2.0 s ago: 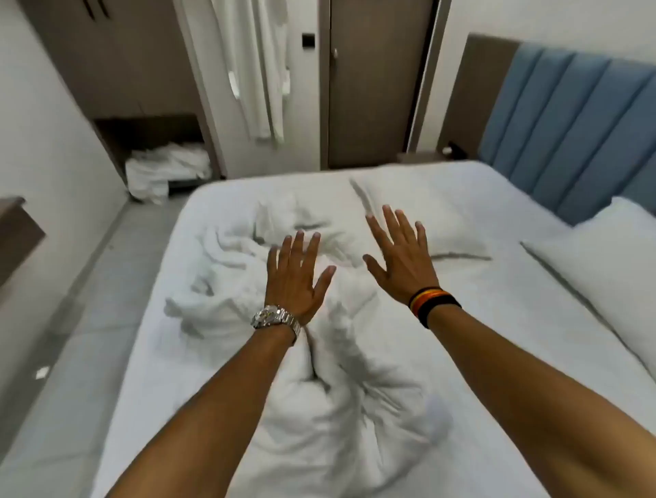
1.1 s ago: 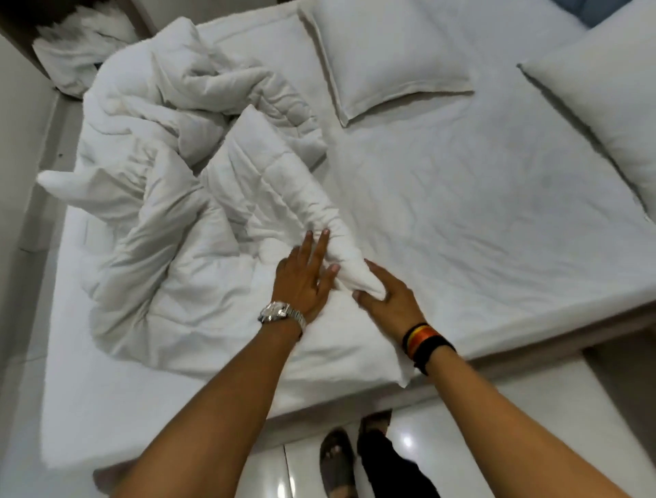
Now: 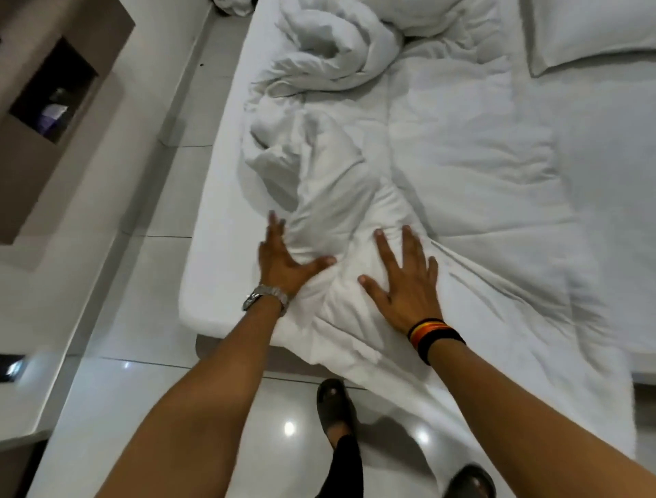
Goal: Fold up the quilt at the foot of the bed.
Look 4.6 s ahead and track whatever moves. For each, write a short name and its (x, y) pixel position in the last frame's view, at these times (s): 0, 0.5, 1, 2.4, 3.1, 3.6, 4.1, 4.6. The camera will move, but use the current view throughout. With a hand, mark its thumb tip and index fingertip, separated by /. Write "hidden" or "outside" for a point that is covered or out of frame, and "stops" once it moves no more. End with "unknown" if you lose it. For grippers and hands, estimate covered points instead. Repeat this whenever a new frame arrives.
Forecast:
white quilt: (410, 205) (358, 198) (343, 234) (373, 200) (322, 184) (310, 151) (291, 84) outside
left hand: (333, 257)/(269, 213) (288, 276)/(251, 239) (225, 369)/(185, 344) (250, 219)/(226, 205) (237, 194)/(213, 180) (274, 126)/(242, 112) (264, 123)/(246, 104) outside
right hand: (364, 275)/(383, 233) (339, 270)/(361, 230) (333, 359)/(348, 320) (347, 250)/(370, 220) (296, 239)/(323, 220) (282, 180)/(312, 165) (273, 138)/(303, 137) (303, 33)/(348, 11)

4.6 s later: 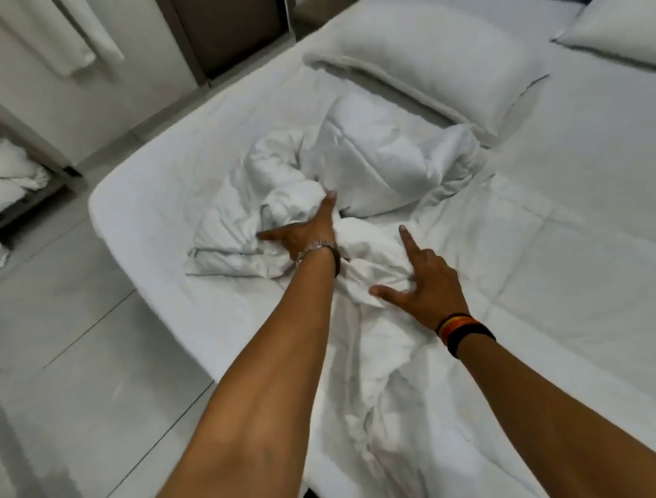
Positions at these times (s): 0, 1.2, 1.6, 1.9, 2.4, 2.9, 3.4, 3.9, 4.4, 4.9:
white quilt: (410, 257) (238, 195) (213, 173) (224, 174) (188, 157) (196, 147) (166, 121) (207, 109) (196, 113) (182, 114)
left hand: (330, 187)/(259, 239) (116, 196)/(73, 196) (116, 105)/(107, 110) (189, 140)/(195, 125) (110, 137)/(94, 114) (164, 99)/(166, 114) (140, 77)/(133, 55) (221, 72)/(244, 63) (227, 74)/(246, 55) (136, 134)/(167, 129)
right hand: (372, 286)/(406, 225) (188, 258)/(212, 228) (152, 161)/(181, 135) (170, 167)/(208, 153) (132, 167)/(166, 158) (160, 139)/(194, 138) (135, 110)/(167, 111) (199, 92)/(222, 95) (182, 94)/(204, 104) (101, 167)/(72, 211)

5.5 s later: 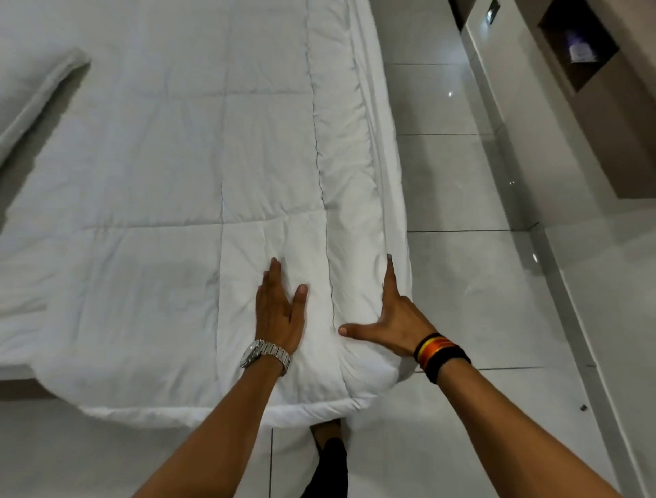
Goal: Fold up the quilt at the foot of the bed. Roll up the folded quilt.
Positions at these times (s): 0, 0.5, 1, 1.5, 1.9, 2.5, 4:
white quilt: (236, 216) (245, 254) (231, 239) (225, 234) (236, 287) (224, 264) (215, 153)
left hand: (301, 284)/(275, 261) (340, 334)/(311, 291) (205, 375)/(189, 344) (158, 382)/(117, 373) (128, 382)/(161, 366) (97, 442)/(119, 446) (123, 203)/(53, 233)
right hand: (337, 330)/(390, 252) (392, 371)/(417, 345) (354, 365)/(418, 364) (362, 384)/(406, 426) (361, 358)/(342, 349) (349, 424)/(363, 437) (304, 197)/(375, 205)

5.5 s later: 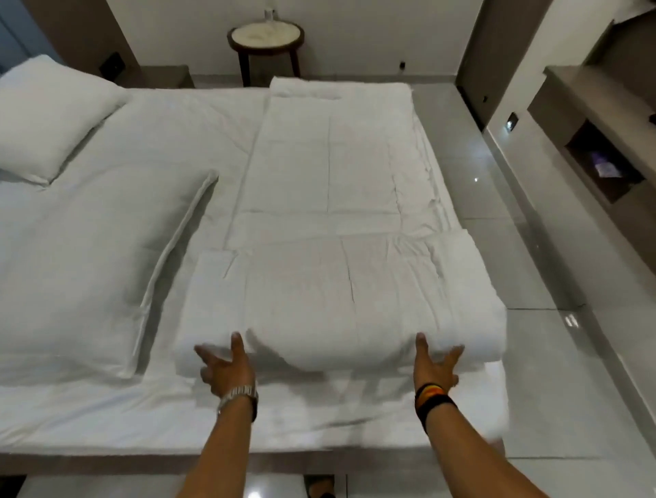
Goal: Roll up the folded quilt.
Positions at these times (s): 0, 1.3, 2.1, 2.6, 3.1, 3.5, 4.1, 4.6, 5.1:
white quilt: (338, 267) (368, 430) (338, 245) (335, 244) (340, 330) (336, 426) (346, 274) (342, 281) (345, 267)
left hand: (238, 335)/(198, 347) (226, 490)/outside (269, 279)/(228, 293) (287, 277)/(235, 298) (259, 367)/(182, 388) (218, 445)/(103, 453) (289, 278)/(275, 260) (246, 301)/(205, 351) (269, 287)/(220, 304)
right hand: (418, 336)/(460, 346) (474, 480)/(557, 495) (409, 281)/(455, 290) (394, 264)/(447, 281) (409, 359)/(476, 379) (463, 451)/(551, 461) (379, 261)/(400, 242) (427, 315)/(480, 360) (415, 286)/(469, 317)

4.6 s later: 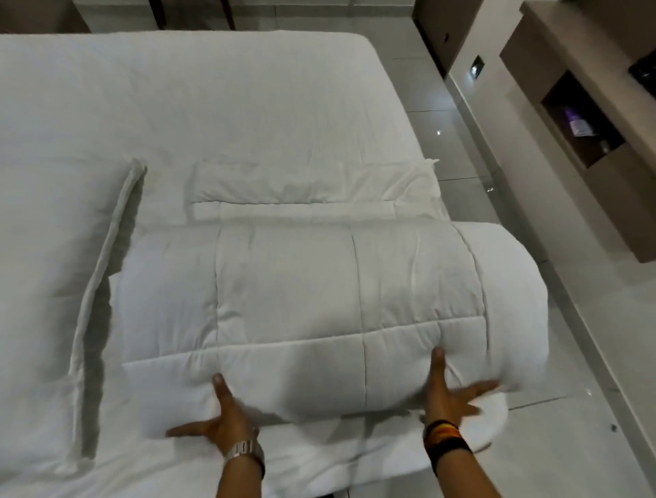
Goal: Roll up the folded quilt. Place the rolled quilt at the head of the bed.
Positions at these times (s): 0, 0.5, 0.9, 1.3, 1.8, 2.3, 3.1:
white quilt: (333, 313) (336, 300) outside (358, 444) (331, 350) (336, 364) (319, 385)
left hand: (215, 370)/(171, 429) (242, 337)/(179, 368) outside (258, 429)/(218, 397) (291, 310)/(262, 288) (257, 334)/(207, 319) (324, 449)/outside
right hand: (437, 346)/(494, 384) (421, 312)/(479, 336) (501, 494)/outside (433, 382)/(457, 330) (365, 323)/(376, 280) (419, 329)/(433, 285) (315, 291)/(318, 275)

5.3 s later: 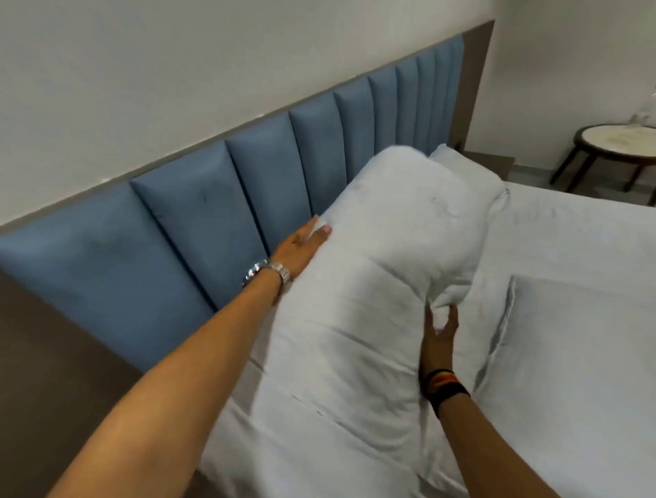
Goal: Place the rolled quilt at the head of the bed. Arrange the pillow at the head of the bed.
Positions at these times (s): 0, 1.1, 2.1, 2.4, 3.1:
white quilt: (359, 318) (289, 406) stops
white pillow: (574, 380) (566, 421) (410, 293) (344, 303) (347, 321)
left hand: (333, 225)/(322, 214) (516, 379)/(488, 352) (436, 241)/(401, 196) (351, 267)/(335, 239) (358, 237)/(354, 217)
right hand: (423, 308)/(454, 303) (652, 435)/outside (492, 326)/(515, 329) (362, 306)/(417, 287) (388, 277)/(407, 262)

